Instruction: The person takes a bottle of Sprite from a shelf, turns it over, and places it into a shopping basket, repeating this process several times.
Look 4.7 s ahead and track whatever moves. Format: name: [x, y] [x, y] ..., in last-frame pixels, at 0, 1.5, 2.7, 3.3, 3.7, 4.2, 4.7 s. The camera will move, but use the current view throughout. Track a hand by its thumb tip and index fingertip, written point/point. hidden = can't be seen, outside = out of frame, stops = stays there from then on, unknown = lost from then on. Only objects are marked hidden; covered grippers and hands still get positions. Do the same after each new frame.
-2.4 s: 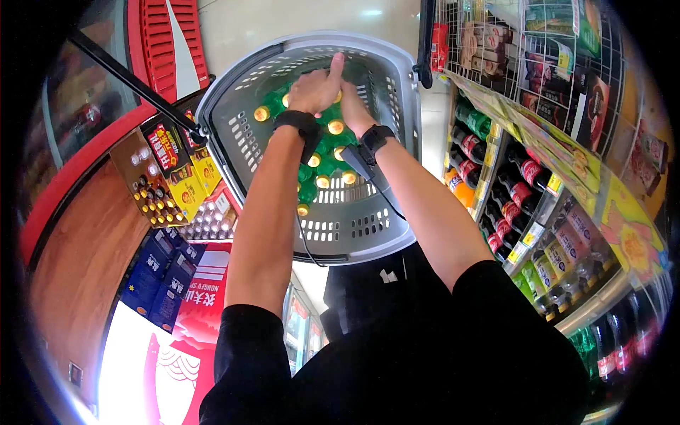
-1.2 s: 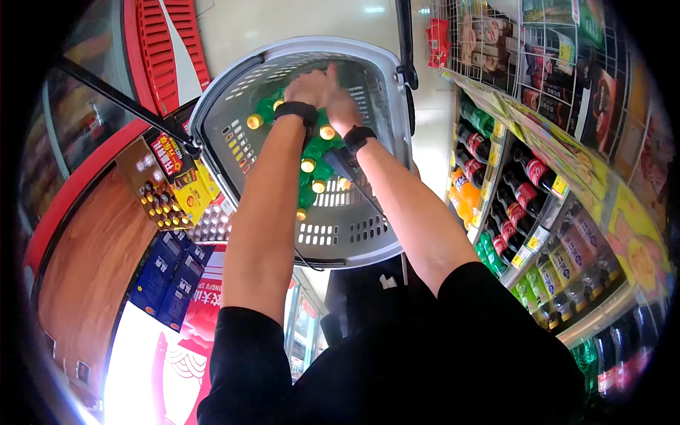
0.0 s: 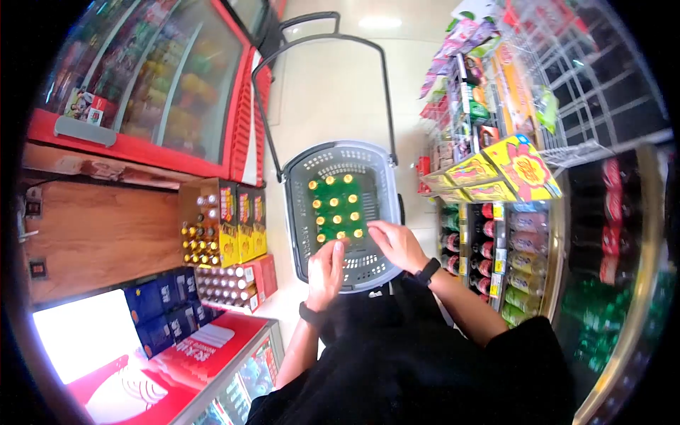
left hand: [338, 243]/[345, 242] [525, 382]/[530, 377] [566, 359]/[570, 355] [570, 357]/[573, 351] [567, 364]/[571, 359] [565, 381]/[571, 373] [541, 383]/[556, 369]
right hand: [373, 231]/[372, 226] [532, 388]/[535, 381] [568, 365]/[571, 363] [566, 367]/[569, 364] [562, 369]/[566, 364] [560, 379]/[562, 372] [554, 384]/[547, 379]

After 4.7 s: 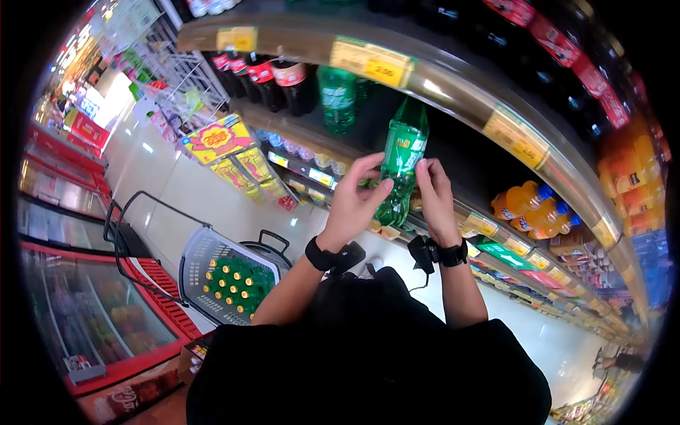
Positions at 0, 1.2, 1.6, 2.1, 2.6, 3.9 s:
green Sprite bottle with yellow cap: [403, 157] [200, 289] [198, 294] [198, 279] [191, 271] [241, 279]
left hand: [391, 185]/[386, 157] [212, 317]/[195, 303] [210, 316]/[195, 304] [208, 297]/[194, 289] [205, 278]/[191, 278] [247, 282]/[239, 281]
right hand: [419, 162]/[414, 171] [213, 298]/[212, 279] [209, 304]/[208, 287] [210, 288]/[206, 272] [196, 272]/[188, 260] [228, 279]/[239, 273]

